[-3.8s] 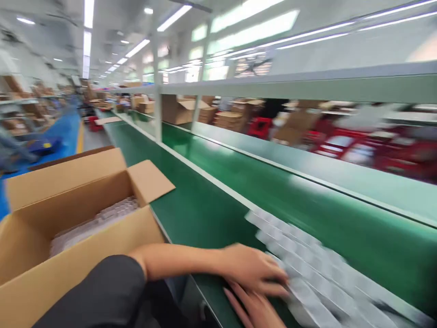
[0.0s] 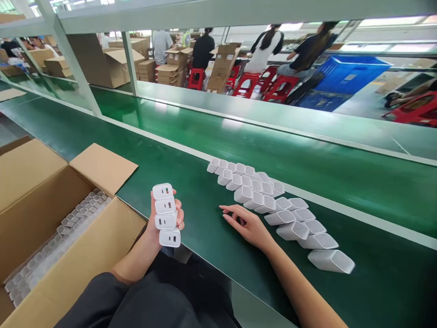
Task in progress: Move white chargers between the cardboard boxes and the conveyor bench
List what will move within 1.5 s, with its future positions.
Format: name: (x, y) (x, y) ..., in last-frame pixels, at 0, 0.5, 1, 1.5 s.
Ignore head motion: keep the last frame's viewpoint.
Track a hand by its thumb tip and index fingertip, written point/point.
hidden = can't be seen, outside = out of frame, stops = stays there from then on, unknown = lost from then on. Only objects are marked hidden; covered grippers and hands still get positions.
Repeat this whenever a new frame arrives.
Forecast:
row of four white chargers: (166, 215) (168, 215) (174, 221) (120, 234)
left hand: (160, 193)/(175, 193) (153, 192)/(179, 207) (155, 196)/(179, 208) (93, 224)/(127, 224)
right hand: (226, 215)/(220, 209) (219, 217)/(214, 208) (184, 228)/(183, 214) (189, 228)/(186, 214)

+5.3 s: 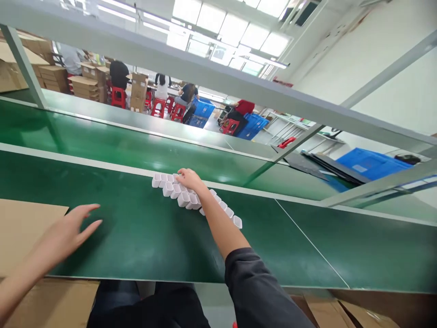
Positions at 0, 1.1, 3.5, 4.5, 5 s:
row of white chargers: (171, 179) (148, 186) (80, 291) outside outside
right hand: (178, 176)/(178, 172) (141, 189)/(152, 176) (77, 271)/(74, 244) outside/(6, 284) outside

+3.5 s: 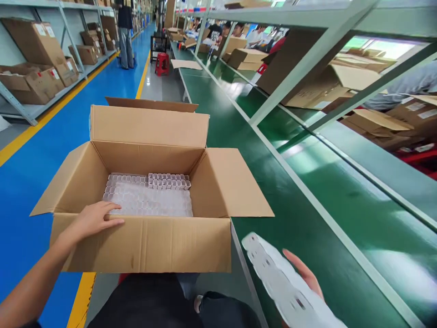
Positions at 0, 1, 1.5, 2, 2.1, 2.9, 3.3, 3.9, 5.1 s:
row of white chargers: (287, 287) (174, 190) (175, 175) hidden hidden hidden hidden hidden hidden
left hand: (126, 219)/(124, 210) (127, 225)/(125, 221) unknown
right hand: (265, 257)/(268, 237) (172, 191)/(189, 186) (201, 181)/(203, 174) outside unknown

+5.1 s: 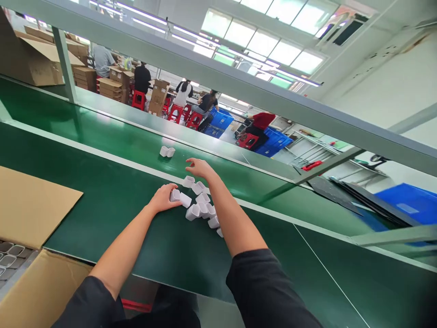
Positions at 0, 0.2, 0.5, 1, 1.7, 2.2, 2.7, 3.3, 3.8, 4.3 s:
row of five white chargers: (175, 195) (176, 197) (178, 197) (174, 194) (176, 223) (177, 227) (181, 224) (185, 223) stops
pair of white chargers: (167, 152) (167, 152) (166, 152) (181, 169) hidden hidden hidden hidden hidden hidden
left hand: (181, 204)/(178, 189) (183, 203)/(180, 189) (183, 204)/(181, 190) (179, 201)/(177, 190) (173, 232)/(178, 217) (179, 233)/(185, 218) (186, 232)/(183, 216) (185, 232)/(183, 215) (185, 233)/(184, 214) (182, 231)/(184, 211)
right hand: (187, 169)/(186, 162) (173, 154)/(174, 151) (167, 148)/(172, 149) (184, 168)/(187, 173) (184, 222)/(187, 229) (186, 228)/(183, 233) (198, 219)/(190, 206) (208, 224)/(194, 213) (204, 219)/(198, 209) (185, 221)/(190, 209)

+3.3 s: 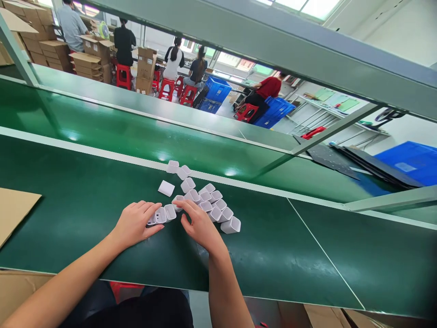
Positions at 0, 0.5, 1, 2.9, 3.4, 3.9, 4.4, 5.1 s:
row of five white chargers: (163, 214) (163, 214) (162, 215) (115, 253) (25, 312) outside outside outside
right hand: (187, 213)/(172, 203) (182, 209)/(176, 198) (162, 212)/(169, 198) (123, 238)/(108, 234) unknown

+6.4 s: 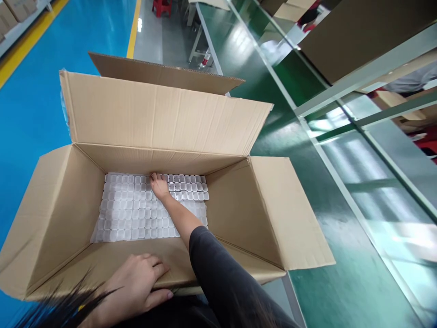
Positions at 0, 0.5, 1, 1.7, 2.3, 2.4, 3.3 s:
row of five white chargers: (158, 187) (172, 196) hidden hidden hidden hidden hidden
right hand: (153, 181)/(150, 177) (174, 201)/(169, 191) outside unknown

